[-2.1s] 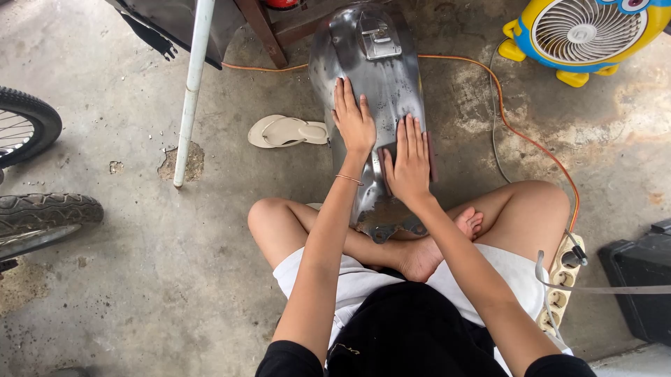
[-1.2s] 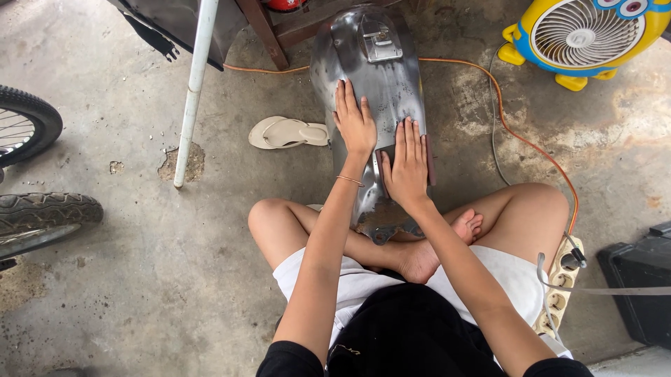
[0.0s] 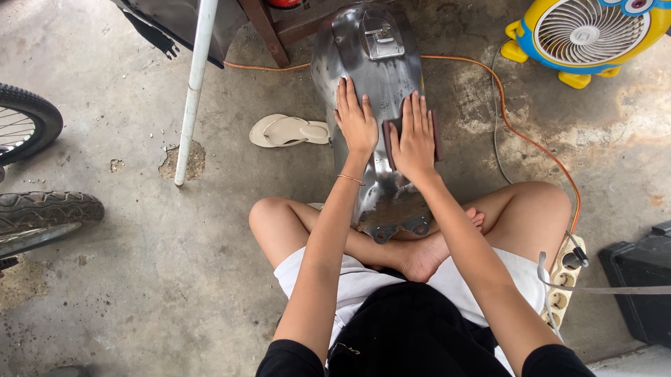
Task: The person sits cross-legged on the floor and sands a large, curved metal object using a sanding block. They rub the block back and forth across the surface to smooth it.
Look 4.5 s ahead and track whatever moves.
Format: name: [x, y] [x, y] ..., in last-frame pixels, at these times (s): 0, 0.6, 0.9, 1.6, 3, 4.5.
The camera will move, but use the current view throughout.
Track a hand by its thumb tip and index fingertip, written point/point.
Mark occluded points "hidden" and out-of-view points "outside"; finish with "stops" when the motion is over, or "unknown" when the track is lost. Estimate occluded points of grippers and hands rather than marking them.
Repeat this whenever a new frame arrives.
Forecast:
dark maroon sanding block: [412, 140] [415, 165] [417, 163] [405, 179] [417, 141] [404, 177]
right hand: [389, 123]/[406, 98] [395, 144]/[410, 118] [396, 144]/[412, 117] [382, 165]/[398, 139] [397, 123]/[415, 98] [379, 168]/[396, 139]

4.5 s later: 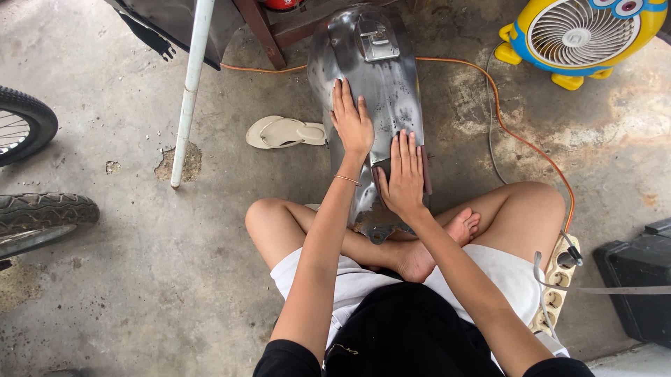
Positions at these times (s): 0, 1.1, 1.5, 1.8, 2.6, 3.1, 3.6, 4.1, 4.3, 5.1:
dark maroon sanding block: [403, 176] [406, 160] [412, 150] [405, 173] [405, 175] [415, 142] [406, 174] [414, 142] [409, 161] [413, 157]
right hand: [377, 166]/[394, 137] [383, 144]/[400, 115] [390, 133]/[408, 106] [381, 164]/[398, 135] [382, 164]/[400, 135] [394, 125]/[411, 97] [381, 164]/[399, 134] [394, 124]/[413, 97] [389, 143]/[409, 115] [393, 139]/[411, 112]

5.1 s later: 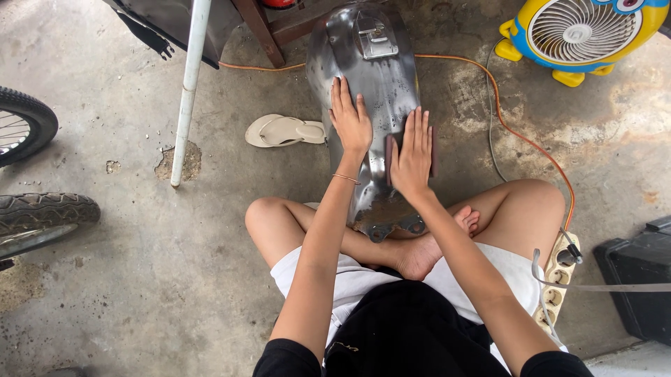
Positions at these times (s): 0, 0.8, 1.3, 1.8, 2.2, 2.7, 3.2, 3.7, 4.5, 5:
dark maroon sanding block: [412, 156] [406, 143] [398, 171] [410, 141] [402, 168] [411, 135] [403, 170] [417, 128] [410, 140] [406, 158]
right hand: [392, 138]/[409, 111] [384, 125]/[401, 99] [373, 159]/[388, 132] [390, 123]/[407, 98] [376, 158]/[392, 130] [391, 118]/[406, 92] [379, 161]/[393, 132] [399, 110]/[414, 85] [389, 122]/[406, 96] [385, 142]/[401, 113]

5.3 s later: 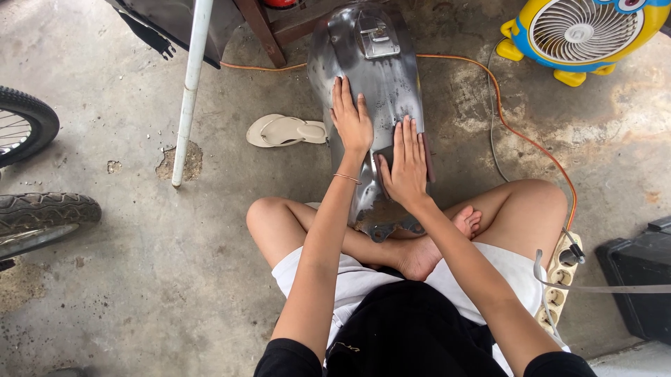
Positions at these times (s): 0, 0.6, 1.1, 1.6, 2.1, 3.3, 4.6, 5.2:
dark maroon sanding block: [405, 165] [413, 146] [410, 158] [412, 154] [412, 153] [416, 133] [414, 166] [414, 138]
right hand: [381, 154]/[398, 123] [394, 126]/[411, 101] [391, 139]/[403, 112] [393, 135]/[408, 110] [393, 135]/[407, 107] [397, 113]/[415, 89] [400, 146]/[418, 120] [395, 118]/[411, 92]

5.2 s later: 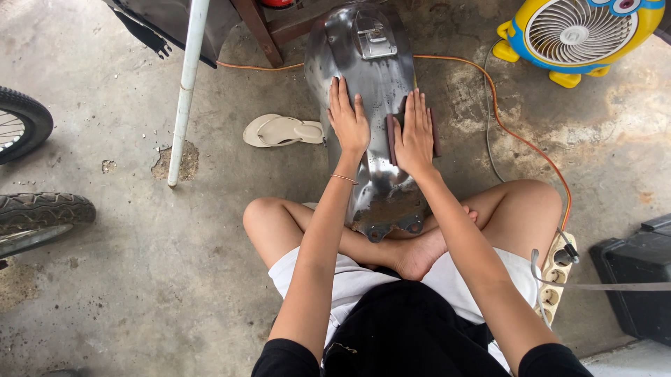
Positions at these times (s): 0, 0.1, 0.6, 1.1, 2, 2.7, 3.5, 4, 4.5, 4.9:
dark maroon sanding block: [413, 137] [413, 134] [412, 177] [415, 135] [408, 136] [401, 167] [403, 176] [411, 139] [405, 176] [410, 148]
right hand: [394, 118]/[410, 92] [394, 115]/[410, 89] [397, 159]/[416, 135] [396, 114]/[414, 89] [387, 118]/[404, 91] [377, 155]/[393, 127] [380, 165]/[395, 138] [392, 121]/[408, 95] [382, 165]/[399, 137] [391, 131]/[407, 104]

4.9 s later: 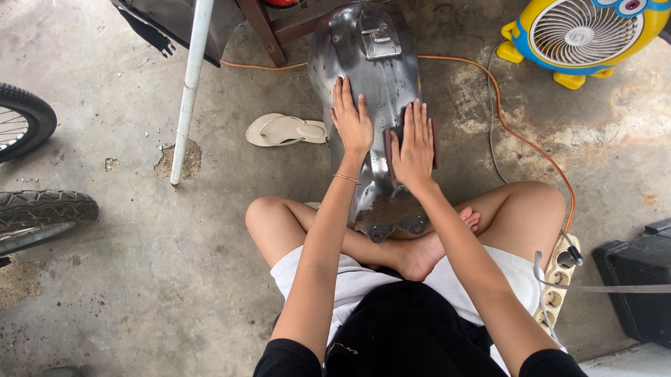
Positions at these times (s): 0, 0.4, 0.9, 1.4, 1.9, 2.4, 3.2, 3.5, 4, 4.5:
dark maroon sanding block: [411, 149] [414, 150] [411, 155] [408, 158] [403, 153] [403, 164] [401, 153] [401, 153] [379, 158] [376, 132]
left hand: [361, 95]/[347, 76] [360, 96]/[345, 77] [359, 96]/[345, 78] [359, 97]/[345, 79] [359, 97]/[345, 78] [359, 99]/[345, 80] [362, 100]/[346, 82] [397, 115]/[385, 83] [390, 136]/[384, 112] [393, 107]/[376, 82]
right hand: [393, 131]/[408, 105] [395, 132]/[412, 106] [392, 138]/[410, 110] [389, 140]/[408, 113] [383, 139]/[399, 111] [382, 147]/[398, 120] [378, 137]/[395, 109] [387, 141]/[398, 109] [401, 144]/[407, 111] [405, 151]/[415, 130]

